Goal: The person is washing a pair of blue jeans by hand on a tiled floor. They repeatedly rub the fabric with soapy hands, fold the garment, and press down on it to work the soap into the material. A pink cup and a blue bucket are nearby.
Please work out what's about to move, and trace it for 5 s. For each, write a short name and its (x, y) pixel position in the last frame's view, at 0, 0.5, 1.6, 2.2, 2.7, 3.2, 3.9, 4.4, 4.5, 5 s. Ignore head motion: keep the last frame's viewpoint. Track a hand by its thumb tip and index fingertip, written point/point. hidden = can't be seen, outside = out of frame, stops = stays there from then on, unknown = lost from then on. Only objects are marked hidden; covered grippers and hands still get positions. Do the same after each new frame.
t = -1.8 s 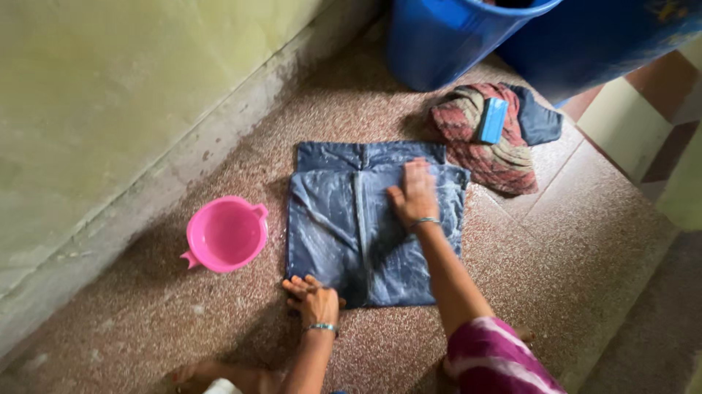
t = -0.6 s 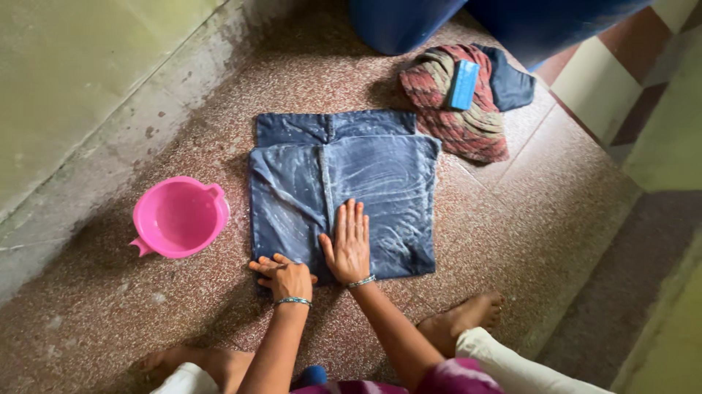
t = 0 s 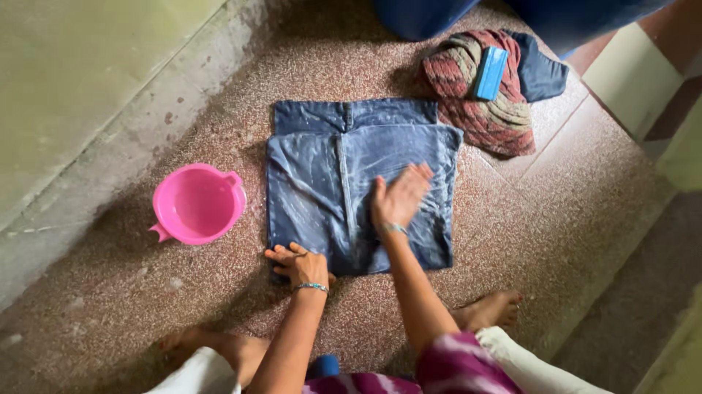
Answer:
left hand: (328, 276)/(295, 248) (330, 274)/(293, 244) (331, 274)/(308, 249) (353, 262)/(306, 245) (353, 268)/(300, 243) (355, 279)/(301, 253) stops
right hand: (376, 180)/(410, 164) (392, 153)/(394, 126) (374, 271)/(365, 243) (351, 300)/(353, 263) (345, 237)/(355, 202) (361, 156)/(381, 128) (414, 208)/(449, 199) (317, 168)/(316, 133) (342, 171)/(331, 141) (358, 149)/(389, 136)

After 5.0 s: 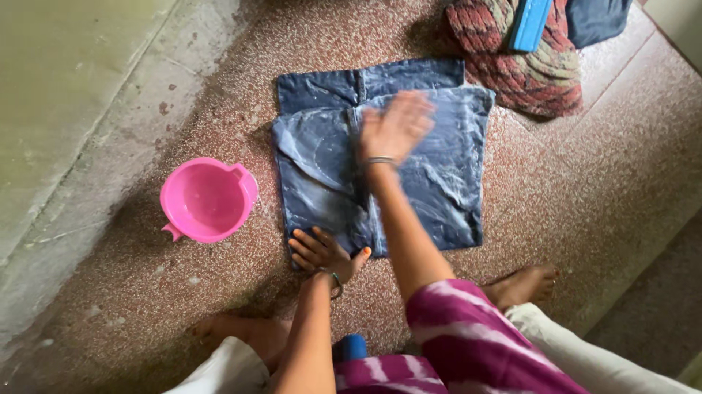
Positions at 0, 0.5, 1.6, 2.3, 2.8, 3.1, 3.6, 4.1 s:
left hand: (368, 250)/(311, 226) (369, 250)/(311, 225) (367, 260)/(307, 220) (365, 259)/(309, 213) (363, 230)/(326, 203) (379, 248)/(365, 211) (379, 249)/(367, 209) (363, 117)/(340, 77)
right hand: (371, 111)/(407, 93) (339, 218)/(309, 204) (394, 116)/(406, 78) (378, 222)/(415, 200) (403, 218)/(434, 195) (391, 214)/(427, 191) (391, 225)/(427, 201) (393, 227)/(427, 203)

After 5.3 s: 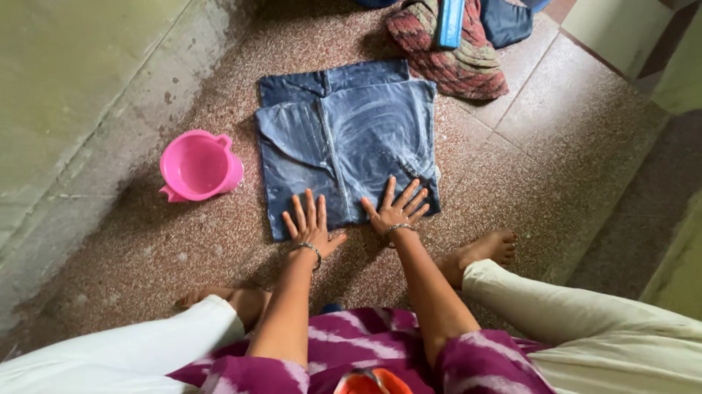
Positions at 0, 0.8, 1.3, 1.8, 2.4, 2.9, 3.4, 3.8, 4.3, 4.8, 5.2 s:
left hand: (344, 238)/(321, 193) (349, 225)/(295, 195) (334, 213)/(297, 200) (338, 212)/(296, 197) (338, 213)/(296, 194) (338, 215)/(295, 196) (338, 218)/(294, 200) (337, 226)/(292, 205) stops
right hand: (361, 199)/(396, 177) (366, 118)/(385, 96) (375, 97)/(372, 78) (302, 159)/(295, 127) (340, 169)/(357, 144) (370, 132)/(395, 112) (351, 102)/(344, 85) (279, 107)/(288, 81) (365, 98)/(369, 77) (305, 174)/(301, 149) (381, 108)/(403, 92)

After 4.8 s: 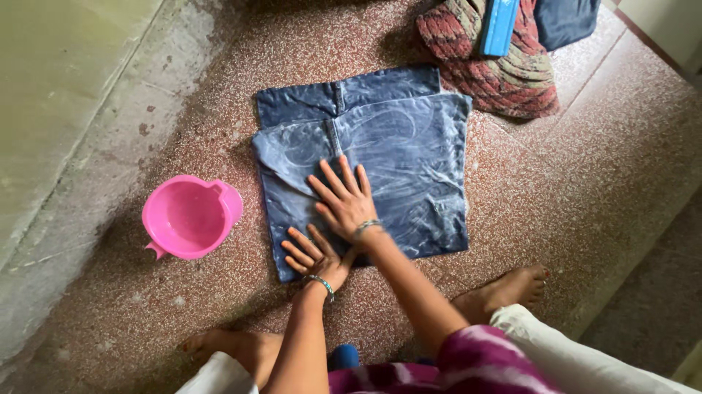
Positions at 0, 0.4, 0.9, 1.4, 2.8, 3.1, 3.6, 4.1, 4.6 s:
right hand: (322, 203)/(317, 174) (415, 121)/(443, 100) (306, 222)/(285, 191) (367, 140)/(386, 112) (346, 149)/(371, 121) (320, 188)/(303, 156) (315, 131)/(332, 97) (398, 117)/(400, 89) (342, 211)/(340, 182)

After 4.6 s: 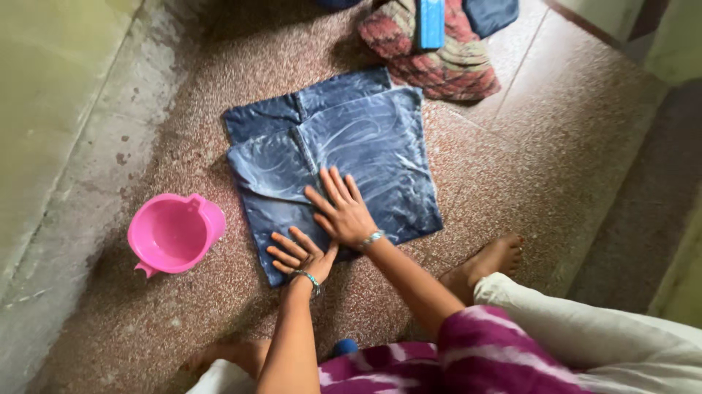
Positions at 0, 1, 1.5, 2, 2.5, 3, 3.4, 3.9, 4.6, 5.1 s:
folded blue jeans: (332, 173) (332, 173) (332, 173) (332, 173) (332, 173) (332, 173) (332, 173) (332, 173) (309, 142) (315, 65)
left hand: (339, 240)/(290, 228) (335, 162)/(341, 131) (344, 196)/(325, 164) (357, 241)/(324, 209) (359, 239)/(322, 204) (360, 244)/(323, 205) (356, 243)/(319, 202) (358, 249)/(340, 207) (325, 113)/(313, 100) (245, 90)/(160, 16)
right hand: (320, 213)/(312, 186) (382, 184)/(386, 156) (377, 185)/(383, 158) (341, 187)/(358, 162) (393, 117)/(407, 90) (322, 158)/(303, 140) (337, 195)/(338, 164) (412, 201)/(439, 176) (313, 221)/(334, 171) (392, 93)/(382, 66)

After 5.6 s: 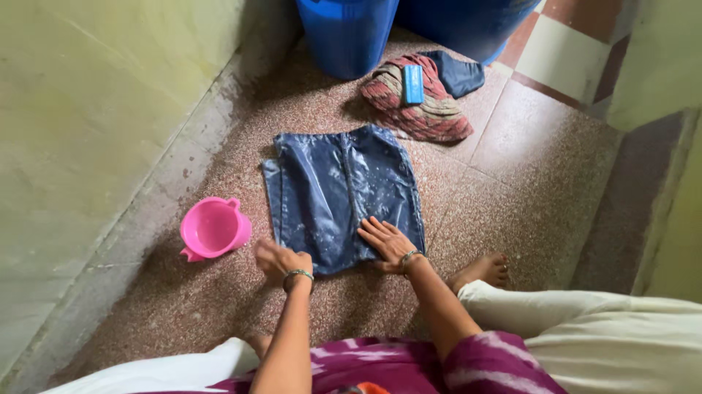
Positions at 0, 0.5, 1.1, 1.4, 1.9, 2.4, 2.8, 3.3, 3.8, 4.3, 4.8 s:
folded blue jeans: (346, 199) (339, 198) (333, 191) stops
left hand: (308, 254)/(271, 242) (339, 271)/(292, 234) (335, 271)/(291, 234) (333, 271)/(288, 235) stops
right hand: (375, 265)/(360, 228) (404, 162)/(417, 154) (404, 153)/(417, 137) (311, 241)/(303, 212) (287, 208)/(282, 180) (283, 166)/(282, 140) (320, 196)/(305, 182) (372, 195)/(396, 180) (331, 194)/(347, 170) (329, 161)/(319, 144) (298, 192)/(283, 181)

